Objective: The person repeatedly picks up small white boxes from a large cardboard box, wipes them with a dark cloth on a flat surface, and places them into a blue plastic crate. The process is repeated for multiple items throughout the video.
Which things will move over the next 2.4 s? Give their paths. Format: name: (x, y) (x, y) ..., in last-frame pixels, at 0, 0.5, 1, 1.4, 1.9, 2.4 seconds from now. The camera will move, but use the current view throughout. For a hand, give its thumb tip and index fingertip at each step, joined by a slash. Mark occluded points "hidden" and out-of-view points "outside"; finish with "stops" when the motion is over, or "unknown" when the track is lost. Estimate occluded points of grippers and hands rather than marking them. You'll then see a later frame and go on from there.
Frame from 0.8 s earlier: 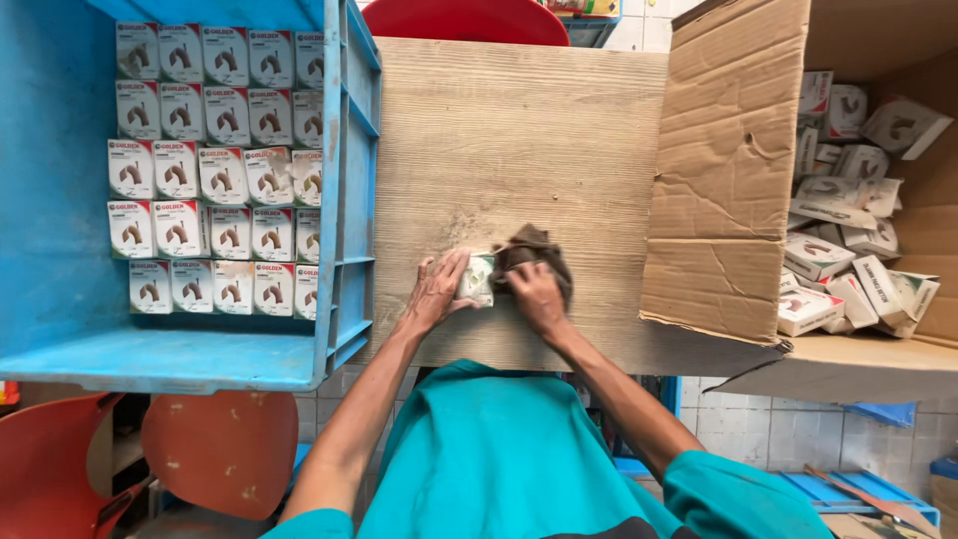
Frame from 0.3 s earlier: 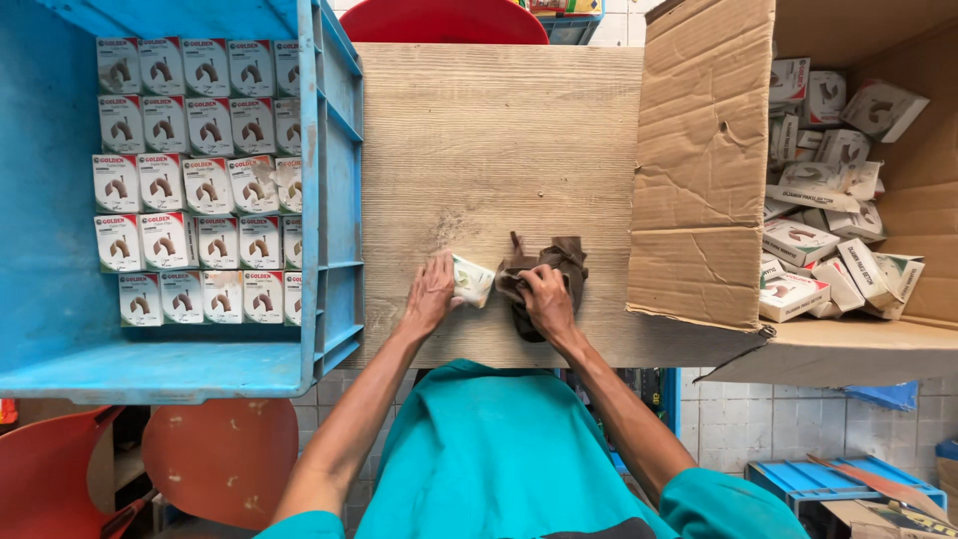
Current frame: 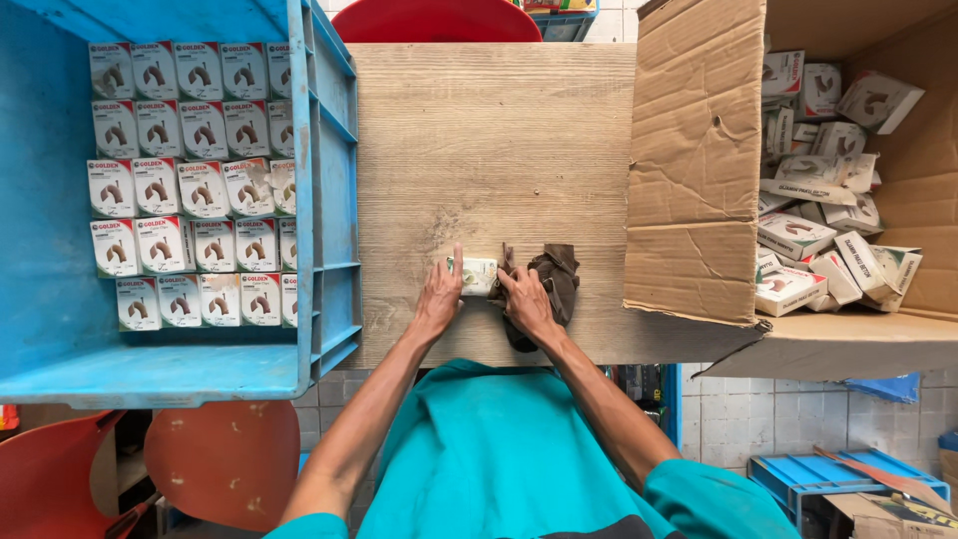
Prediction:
dark brown cloth: (545, 287) (545, 264) (524, 263) (528, 263) (515, 269) (543, 270)
left hand: (456, 300)/(456, 247) (455, 305)/(467, 256) (463, 309)/(475, 256) (468, 308)/(476, 257) (471, 300)/(475, 256) (479, 319)/(486, 255)
right hand: (507, 290)/(498, 276) (530, 255)/(535, 229) (495, 289)/(489, 281) (499, 278)/(491, 268) (477, 299)/(471, 295) (528, 283)/(536, 262)

